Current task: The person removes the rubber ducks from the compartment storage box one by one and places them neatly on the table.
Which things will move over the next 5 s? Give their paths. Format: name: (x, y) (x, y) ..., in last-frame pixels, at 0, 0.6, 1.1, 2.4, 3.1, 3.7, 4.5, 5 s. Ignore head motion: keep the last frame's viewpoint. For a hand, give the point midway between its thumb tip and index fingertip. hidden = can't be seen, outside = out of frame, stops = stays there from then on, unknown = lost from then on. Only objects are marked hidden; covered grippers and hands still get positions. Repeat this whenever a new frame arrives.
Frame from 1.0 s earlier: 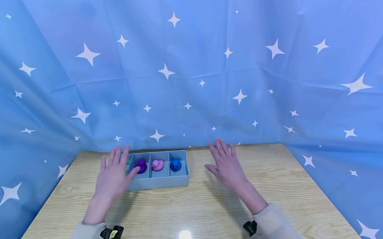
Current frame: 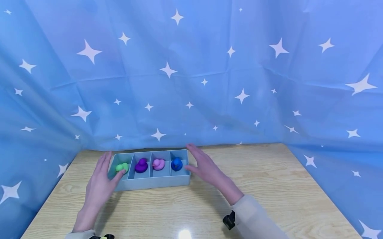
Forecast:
blue rubber duck: (177, 165) (177, 165) (177, 165) (176, 168) (176, 166) (177, 164) (199, 164) (203, 169)
right hand: (190, 156) (178, 159) (178, 161) (178, 167) (178, 165) (180, 161) (204, 163) (207, 168)

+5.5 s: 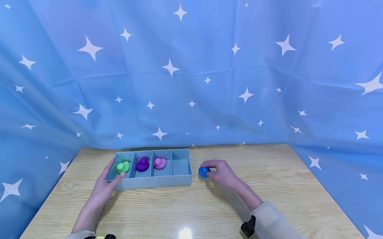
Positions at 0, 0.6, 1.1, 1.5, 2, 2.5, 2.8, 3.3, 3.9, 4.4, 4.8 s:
right hand: (208, 170) (207, 172) (208, 172) (208, 172) (207, 172) (208, 172) (208, 170) (209, 169) (204, 158) (170, 155) (162, 155)

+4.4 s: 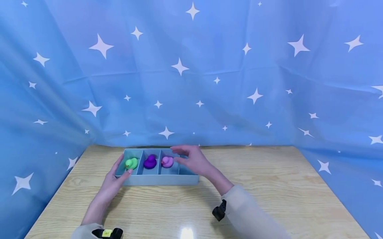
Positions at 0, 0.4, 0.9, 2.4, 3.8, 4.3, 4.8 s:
pink rubber duck: (168, 162) (168, 162) (167, 162) (166, 165) (173, 166) (183, 168) (197, 169)
right hand: (177, 154) (169, 155) (167, 158) (166, 164) (174, 163) (185, 166) (200, 167)

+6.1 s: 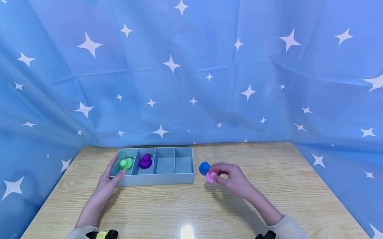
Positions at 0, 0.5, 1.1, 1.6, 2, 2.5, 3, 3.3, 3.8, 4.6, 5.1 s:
pink rubber duck: (212, 177) (212, 179) (212, 180) (212, 181) (212, 181) (214, 180) (219, 177) (221, 174) (221, 170) stops
right hand: (215, 175) (215, 177) (215, 179) (215, 179) (215, 179) (217, 179) (221, 176) (223, 174) (225, 172) (222, 168) (221, 160)

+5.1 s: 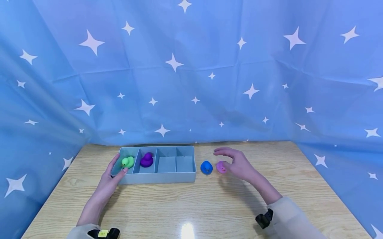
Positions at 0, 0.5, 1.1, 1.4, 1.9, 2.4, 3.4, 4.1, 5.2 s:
right hand: (223, 159) (199, 155) (177, 156) (169, 159) (159, 158) (149, 157) (148, 156) (149, 162) (146, 162)

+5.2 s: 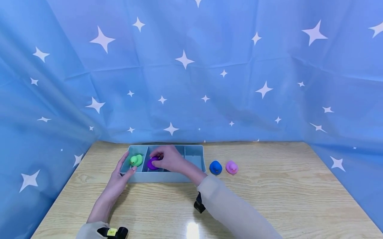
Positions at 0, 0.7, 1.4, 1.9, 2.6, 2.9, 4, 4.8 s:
purple rubber duck: (154, 163) (159, 155) (175, 155) (191, 157) (206, 157) (215, 157) (242, 156) (247, 164)
right hand: (155, 161) (163, 154) (178, 153) (192, 155) (209, 154) (219, 155) (247, 156) (251, 164)

